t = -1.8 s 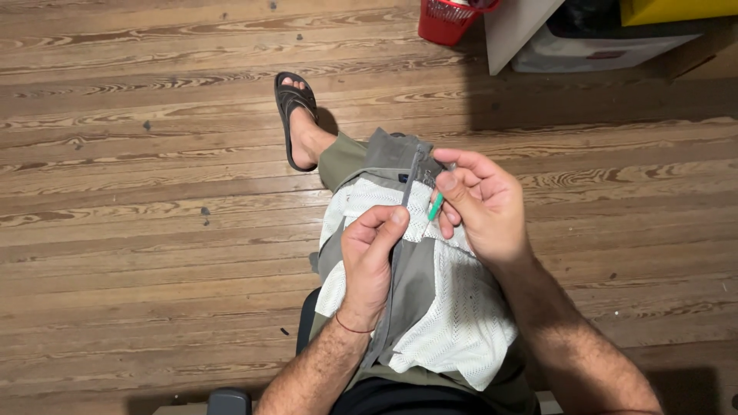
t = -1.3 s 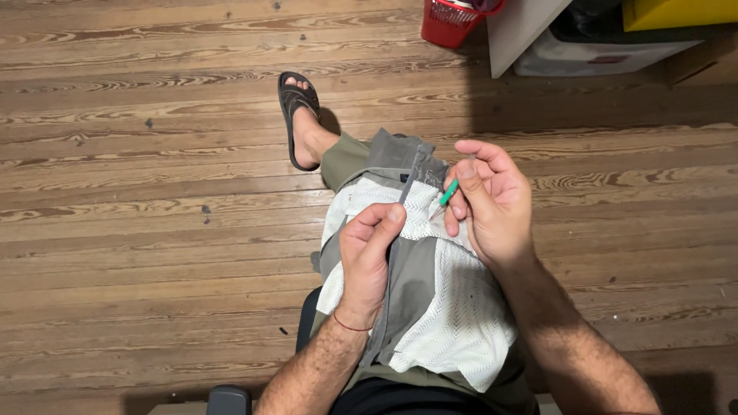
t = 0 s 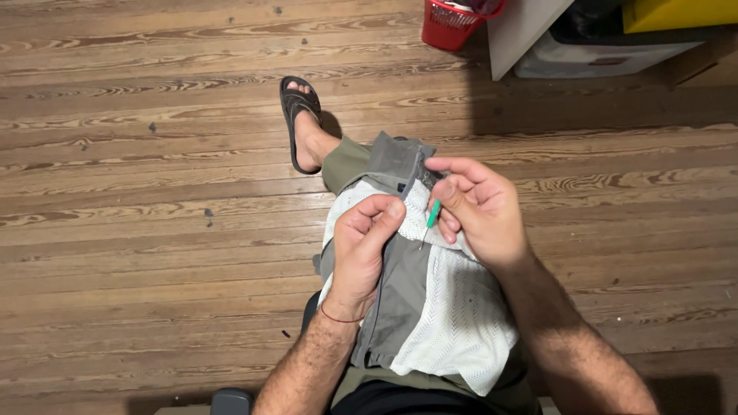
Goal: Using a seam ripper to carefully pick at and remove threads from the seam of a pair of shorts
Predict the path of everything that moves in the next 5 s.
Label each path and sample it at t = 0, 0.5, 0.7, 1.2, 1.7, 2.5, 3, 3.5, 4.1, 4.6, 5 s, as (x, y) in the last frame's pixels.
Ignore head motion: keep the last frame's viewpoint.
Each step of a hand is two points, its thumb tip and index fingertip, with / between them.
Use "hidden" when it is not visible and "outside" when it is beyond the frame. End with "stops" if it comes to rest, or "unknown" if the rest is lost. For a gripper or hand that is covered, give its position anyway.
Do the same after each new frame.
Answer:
green seam ripper: (435, 212) (469, 202) (480, 182) (458, 182) (447, 191) (441, 201) (450, 202) (446, 203) (466, 199) (549, 160) (537, 239)
gray shorts with white mesh lining: (417, 274) (421, 265) (423, 273) (418, 270) (418, 263) (420, 262) (419, 263) (421, 260) (420, 261) (417, 279) (397, 265)
left hand: (396, 204)/(396, 208) (413, 187)/(417, 187) (433, 190)/(428, 192) (412, 184)/(420, 193) (416, 188)/(421, 199) (417, 191)/(420, 203) (424, 203)/(426, 211) (427, 206)/(429, 217) (403, 194)/(406, 202) (431, 197)/(430, 204) (460, 260)/(458, 282)
right hand: (440, 184)/(432, 161) (486, 172)/(483, 143) (497, 150)/(478, 139) (480, 150)/(459, 153) (464, 161)/(449, 153) (452, 172)/(452, 161) (467, 163)/(460, 179) (455, 162)/(455, 181) (474, 169)/(490, 155) (573, 165)/(552, 171) (550, 253)/(525, 231)

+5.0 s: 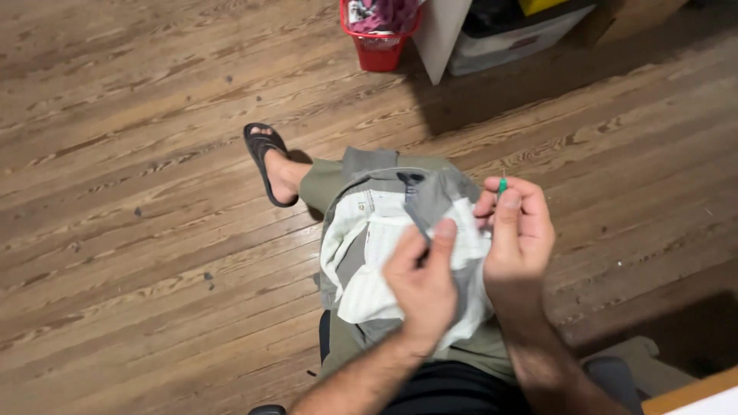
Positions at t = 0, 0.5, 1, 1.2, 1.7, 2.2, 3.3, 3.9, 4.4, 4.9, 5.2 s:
green seam ripper: (503, 187) (498, 197) (468, 159) (463, 152) (462, 145) (461, 138) (466, 130) (435, 136) (445, 129) (474, 130) (531, 186)
gray shorts with white mesh lining: (398, 248) (406, 244) (437, 238) (435, 230) (432, 221) (432, 224) (432, 213) (433, 220) (444, 209) (442, 218) (446, 221)
left hand: (448, 226)/(453, 245) (442, 228)/(449, 230) (410, 202)/(423, 199) (415, 192)/(426, 190) (396, 191)/(406, 194) (397, 182)/(407, 185) (455, 192)/(441, 195) (436, 199)/(420, 186) (450, 180)/(432, 162) (444, 193)/(428, 167) (442, 197)/(423, 169)
right hand: (516, 193)/(491, 184) (510, 202)/(502, 188) (485, 155)/(468, 148) (481, 147)/(464, 142) (478, 142)/(462, 135) (478, 132)/(465, 128) (473, 138)/(473, 118) (450, 136)/(443, 129) (461, 131)/(466, 123) (476, 140)/(489, 132) (546, 214)/(559, 197)

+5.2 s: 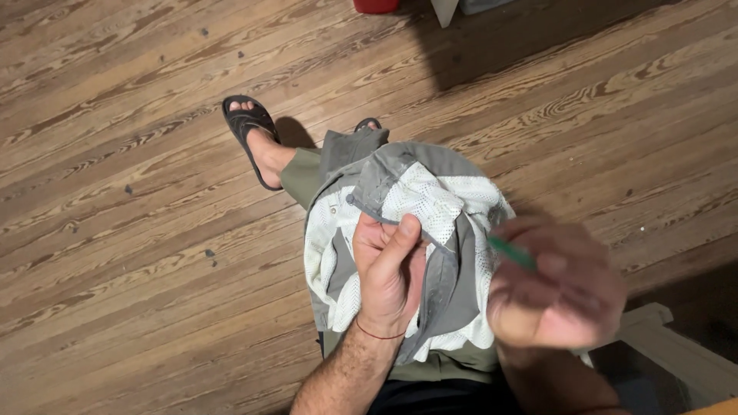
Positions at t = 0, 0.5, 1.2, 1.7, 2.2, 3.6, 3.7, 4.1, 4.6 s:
green seam ripper: (512, 252) (483, 188) (526, 278) (542, 307) (538, 315) (517, 245) (515, 252) (523, 267) (567, 201)
gray shorts with white mesh lining: (417, 251) (416, 248) (411, 253) (420, 264) (419, 268) (417, 263) (417, 263) (419, 257) (417, 253)
left hand: (412, 223)/(394, 180) (414, 224)/(408, 188) (420, 279)/(421, 223) (426, 307)/(430, 253) (427, 309)/(417, 253) (416, 279)/(409, 233) (412, 282)/(412, 240) (403, 273)/(403, 229) (393, 242)/(375, 205)
right hand: (529, 296)/(547, 282) (525, 196)/(504, 185) (593, 299)/(561, 262) (617, 346)/(584, 294) (607, 368)/(583, 310) (576, 264)/(553, 239) (577, 270)/(549, 247) (588, 300)/(565, 259) (654, 191)/(589, 178)

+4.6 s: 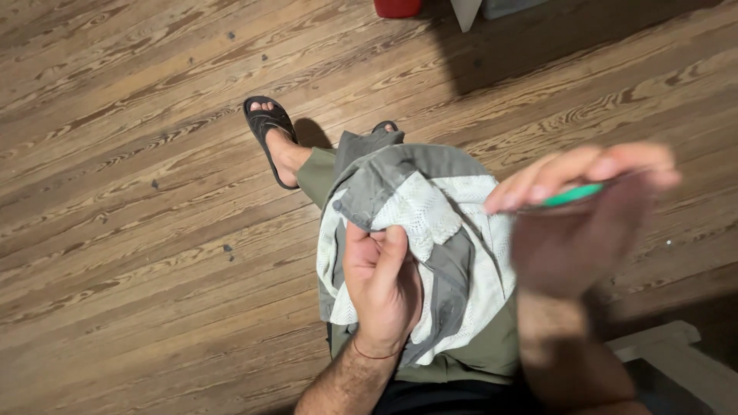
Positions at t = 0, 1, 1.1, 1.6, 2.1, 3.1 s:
green seam ripper: (573, 195) (490, 146) (491, 97) (403, 84) (482, 133) (434, 234)
gray shorts with white mesh lining: (421, 244) (401, 246) (394, 242) (386, 249) (383, 311) (393, 278)
left hand: (397, 232)/(382, 195) (379, 224)/(362, 202) (352, 221)/(338, 189) (295, 150)/(328, 175) (312, 207)/(327, 262) (392, 226)/(395, 217)
right hand: (664, 186)/(597, 171) (556, 155)/(518, 133) (540, 101)/(519, 93) (419, 92)/(404, 92) (524, 157)/(489, 136) (494, 208)/(444, 217)

